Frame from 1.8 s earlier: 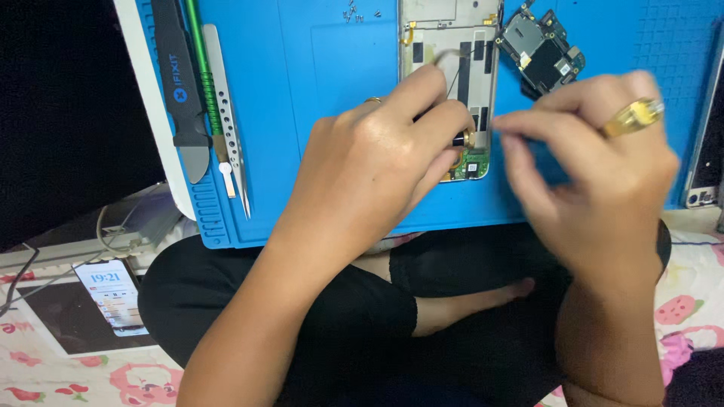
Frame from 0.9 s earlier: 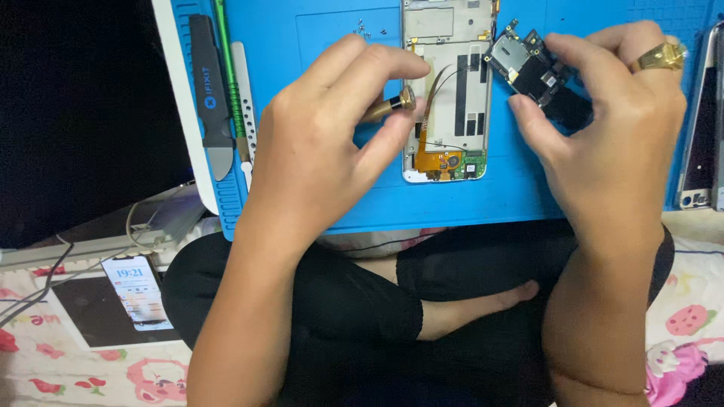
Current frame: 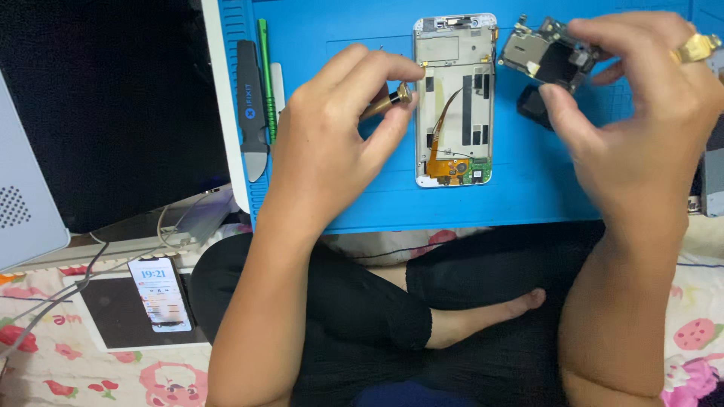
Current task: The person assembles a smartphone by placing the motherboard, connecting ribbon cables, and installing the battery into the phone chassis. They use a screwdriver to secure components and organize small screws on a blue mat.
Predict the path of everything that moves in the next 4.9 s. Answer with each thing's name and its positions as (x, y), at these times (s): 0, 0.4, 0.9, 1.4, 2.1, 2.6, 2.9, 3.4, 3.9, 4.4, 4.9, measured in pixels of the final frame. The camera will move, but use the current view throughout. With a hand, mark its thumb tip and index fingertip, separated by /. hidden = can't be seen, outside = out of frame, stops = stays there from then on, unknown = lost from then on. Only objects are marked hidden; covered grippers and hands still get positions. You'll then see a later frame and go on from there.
gold precision screwdriver: (381, 105) (361, 102) (393, 135) (378, 91) (417, 150) (407, 128) (418, 29) (382, 25) (372, 59) (388, 59) (421, 226)
phone motherboard: (549, 55) (455, 32) (452, 38) (452, 38) (452, 38) (452, 38) (461, 39) (442, 36) (429, 64) stops
black loudspeaker module: (534, 105) (534, 105) (534, 105) (550, 115) (480, 174) (498, 164) (520, 151) (523, 155) (460, 170) (465, 174) (506, 150)
left hand: (407, 95)/(417, 81) (386, 87)/(398, 72) (408, 136)/(423, 126) (391, 98)/(406, 56) (421, 155)/(439, 137) (430, 127)/(434, 122) (430, 43)/(425, 8) (423, 23)/(417, 13) (406, 53)/(408, 48) (412, 58)/(407, 50) (433, 210)/(444, 187)
right hand: (553, 79)/(580, 30) (476, 51)/outside (556, 98)/(571, 57) (541, 129)/(561, 95) (477, 179)/(483, 156) (495, 170)/(501, 143) (513, 156)/(521, 130) (510, 161)/(522, 135) (453, 176)/(462, 154) (461, 186)/(467, 166) (495, 155)/(507, 144)

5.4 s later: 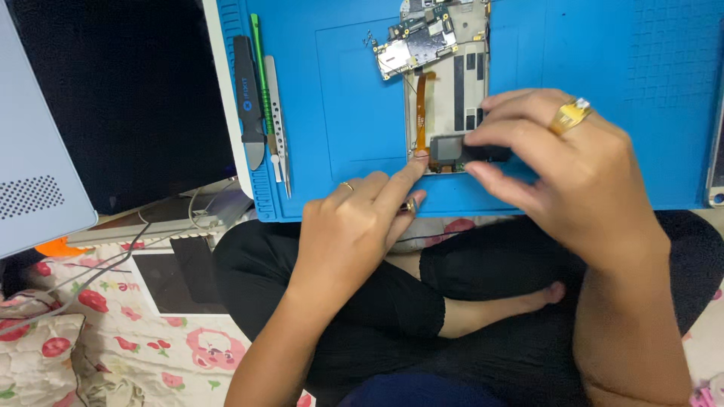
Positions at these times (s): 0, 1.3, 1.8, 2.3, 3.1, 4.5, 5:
gold precision screwdriver: (408, 206) (409, 195) (404, 187) (403, 182) (408, 216) hidden hidden
black loudspeaker module: (466, 149) (438, 162) (438, 159) (438, 158) (436, 162) (441, 170) (457, 165)
left hand: (419, 193)/(419, 163) (420, 178)/(418, 163) (413, 171)/(413, 162) (414, 166)/(405, 173) (398, 198)/(415, 175) unknown
right hand: (467, 155)/(474, 139) (441, 170)/(452, 163) (458, 168)/(466, 161) (458, 165)/(463, 162) (439, 196)/(449, 165) (455, 185)/(455, 204) (454, 179)/(470, 210)

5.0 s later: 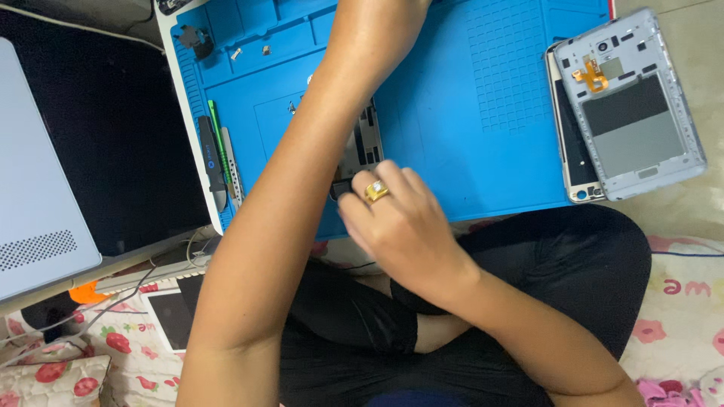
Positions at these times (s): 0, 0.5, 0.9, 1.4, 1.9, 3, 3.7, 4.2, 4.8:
gold precision screwdriver: hidden hidden (192, 101) (166, 101) (196, 100) (218, 98) (222, 99) (176, 101) (186, 102)
open white phone chassis: (363, 138) (363, 138) (355, 128) (380, 119) (374, 119) stops
right hand: (355, 194)/(367, 217) (427, 119)/(426, 123) (381, 156)/(364, 142) (397, 134)/(390, 134) (407, 121)/(399, 130) (408, 123)/(400, 130) (400, 128)/(394, 135) stops

